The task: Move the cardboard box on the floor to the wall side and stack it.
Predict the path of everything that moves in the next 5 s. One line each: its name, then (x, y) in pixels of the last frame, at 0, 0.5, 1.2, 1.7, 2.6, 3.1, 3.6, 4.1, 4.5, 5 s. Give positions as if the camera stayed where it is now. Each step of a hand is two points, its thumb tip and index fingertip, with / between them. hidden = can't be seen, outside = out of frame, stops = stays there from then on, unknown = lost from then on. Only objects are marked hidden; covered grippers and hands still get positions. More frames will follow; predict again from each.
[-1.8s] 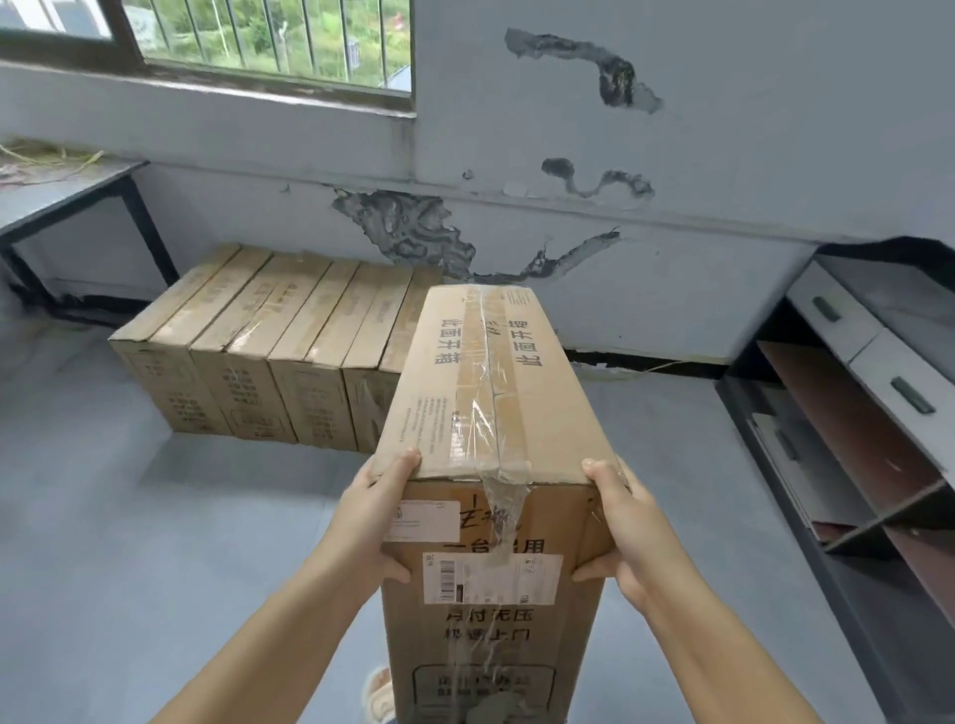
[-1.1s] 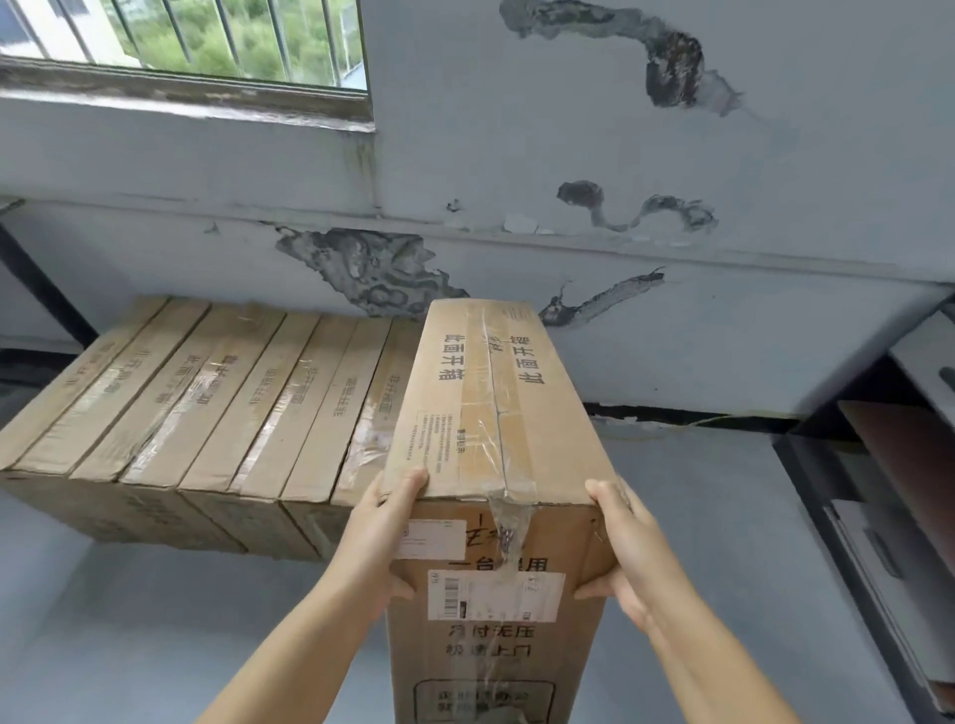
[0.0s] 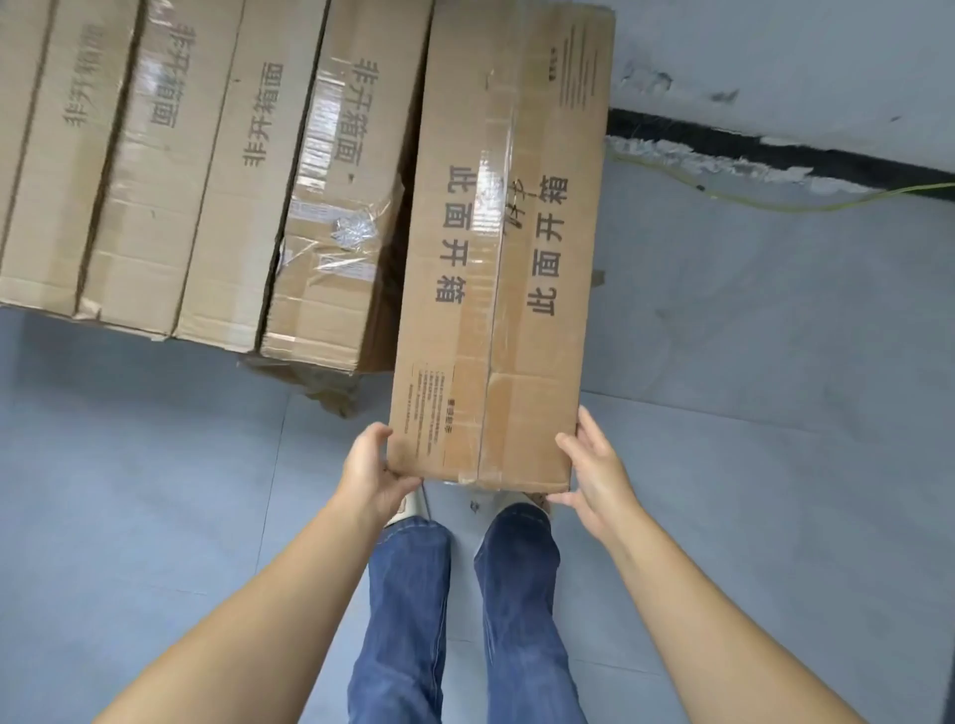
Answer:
narrow cardboard box with white labels and handwriting: (500, 254) (480, 193) (468, 224) (468, 224) hidden hidden hidden hidden hidden hidden
left hand: (398, 433)/(410, 431) (345, 357)/(357, 373) unknown
right hand: (557, 436)/(567, 403) (533, 358)/(546, 312) unknown

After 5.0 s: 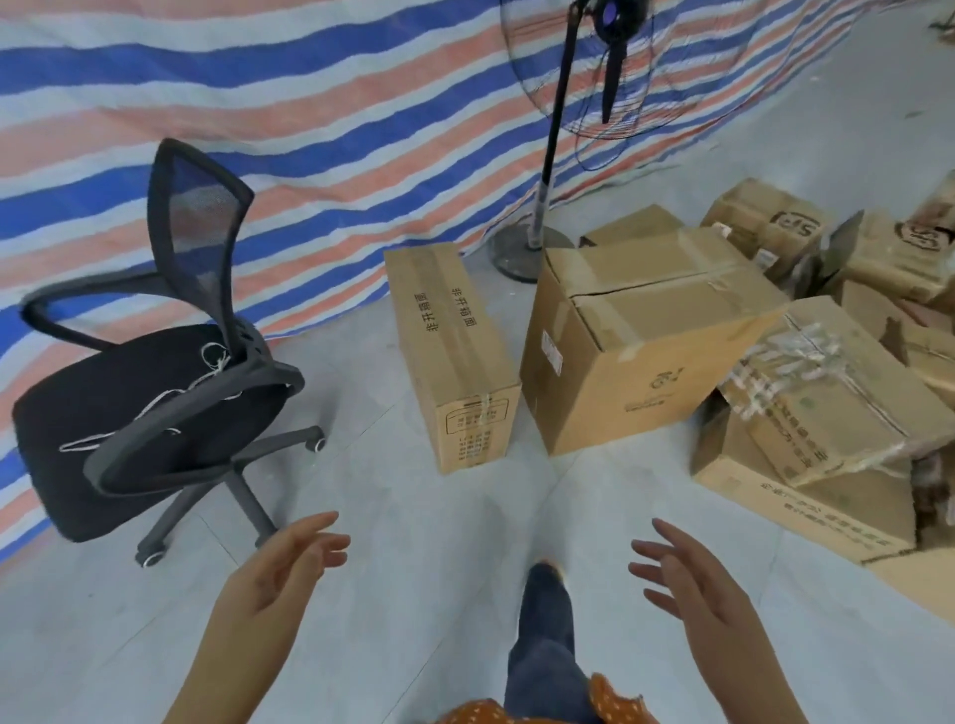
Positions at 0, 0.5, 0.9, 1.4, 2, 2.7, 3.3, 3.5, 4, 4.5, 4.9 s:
narrow taped cardboard box with black print: (452, 355) (452, 355) (452, 355) (458, 364) (468, 351) (473, 345) (510, 399) (519, 492) outside hidden hidden
left hand: (316, 549)/(344, 526) (403, 373)/(416, 354) (416, 355)/(421, 357) (439, 382)/(438, 392) (415, 297)/(415, 316) (418, 280)/(414, 298) (471, 361)/(466, 385) (478, 494)/(469, 519) outside unknown
right hand: (663, 556)/(646, 525) (591, 304)/(577, 294) (528, 330)/(521, 332) (509, 369)/(506, 374) (510, 290)/(510, 306) (508, 277)/(512, 298) (574, 313)/(567, 317) (583, 395)/(571, 399) outside unknown

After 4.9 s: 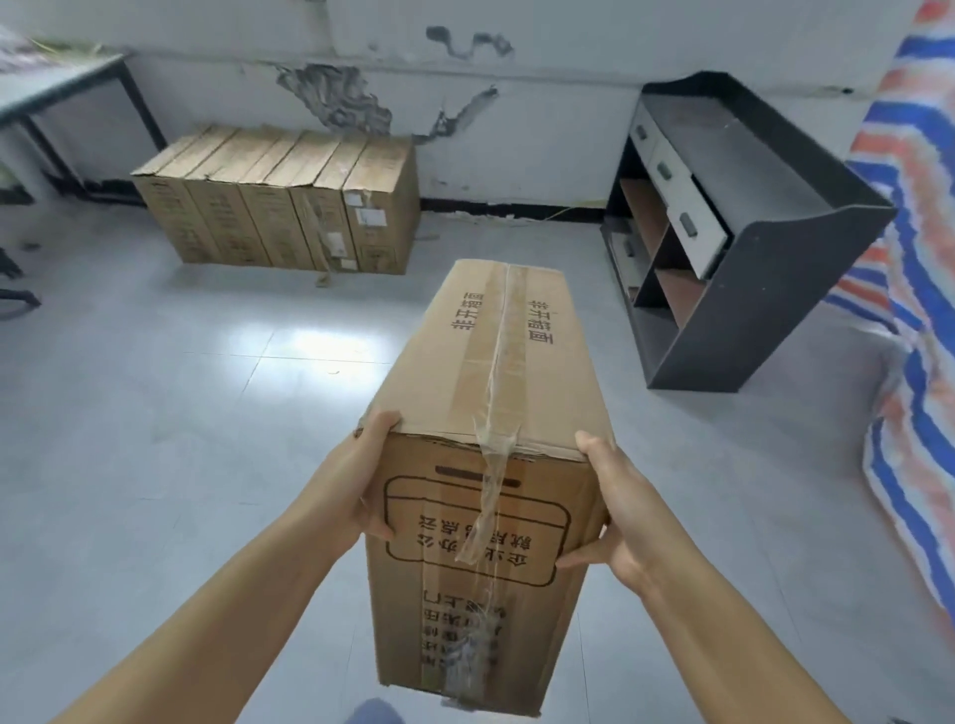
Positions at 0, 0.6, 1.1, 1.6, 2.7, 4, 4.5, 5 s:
narrow taped cardboard box with black print: (489, 463) (424, 218) (423, 131) (429, 86) (427, 164) (435, 257) stops
left hand: (394, 411)/(397, 428) (365, 197)/(372, 208) (381, 118)/(383, 134) (394, 82)/(396, 91) (402, 186)/(405, 188) (386, 108)/(392, 104) (382, 65)/(388, 76) (438, 100)/(448, 114)
right hand: (578, 435)/(568, 435) (482, 207)/(480, 217) (468, 123)/(465, 135) (462, 78)/(461, 89) (447, 190)/(448, 188) (459, 112)/(454, 103) (461, 122)/(465, 115) (446, 189)/(460, 179)

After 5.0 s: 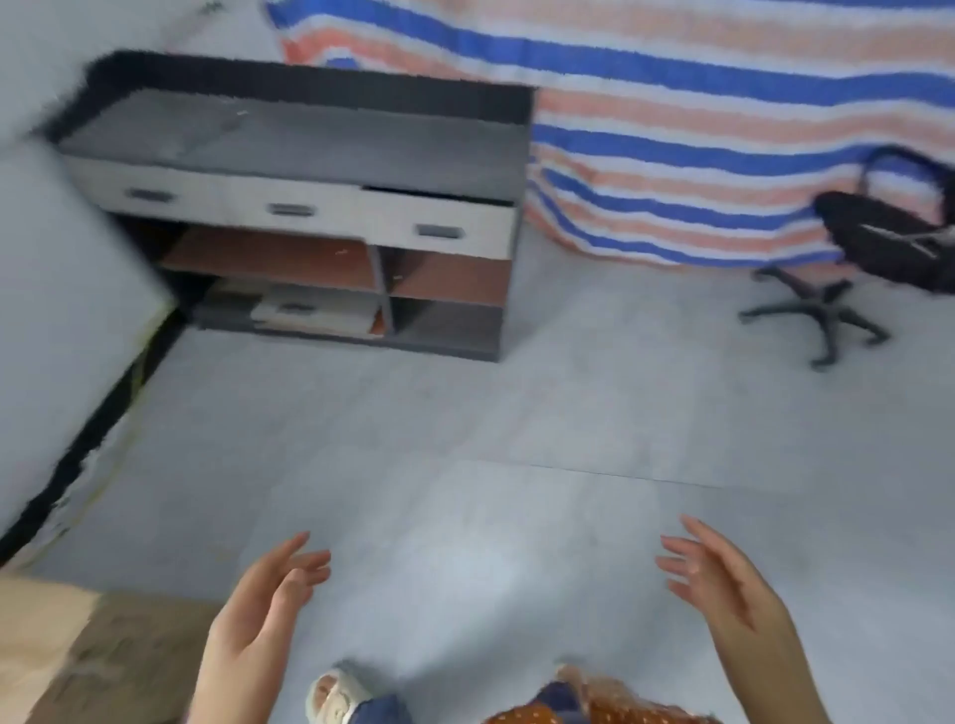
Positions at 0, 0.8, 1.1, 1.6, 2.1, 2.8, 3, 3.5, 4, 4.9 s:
left hand: (294, 563)/(302, 536) (874, 370)/(909, 367) outside outside outside outside outside outside outside outside
right hand: (688, 565)/(676, 525) outside outside outside outside outside outside outside outside outside

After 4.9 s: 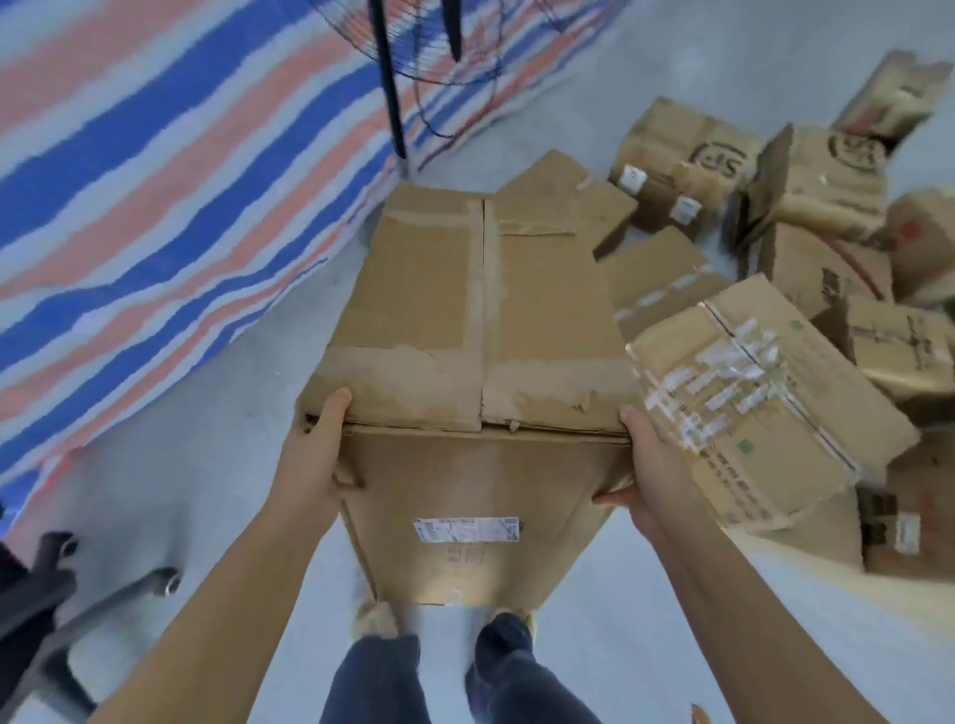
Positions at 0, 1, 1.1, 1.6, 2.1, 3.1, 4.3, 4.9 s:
large cardboard box with torn tape marks: (480, 396) outside outside outside hidden hidden hidden hidden
right hand: (622, 404)/(609, 408) outside outside unknown

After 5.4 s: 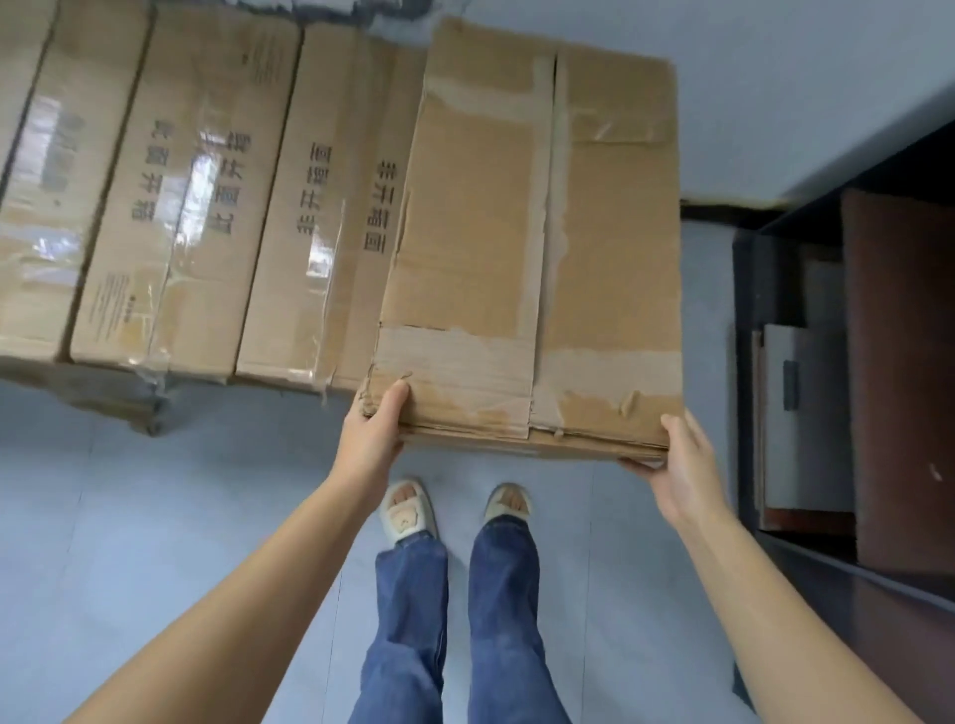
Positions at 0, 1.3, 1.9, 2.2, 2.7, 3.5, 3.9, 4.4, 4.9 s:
large cardboard box with torn tape marks: (534, 254) (556, 207) (556, 207) (556, 207) (556, 207) hidden hidden hidden hidden
left hand: (401, 382)/(402, 378) (421, 426)/(429, 372) outside/(491, 684) unknown
right hand: (657, 421)/(644, 403) (720, 417)/(722, 360) outside outside unknown

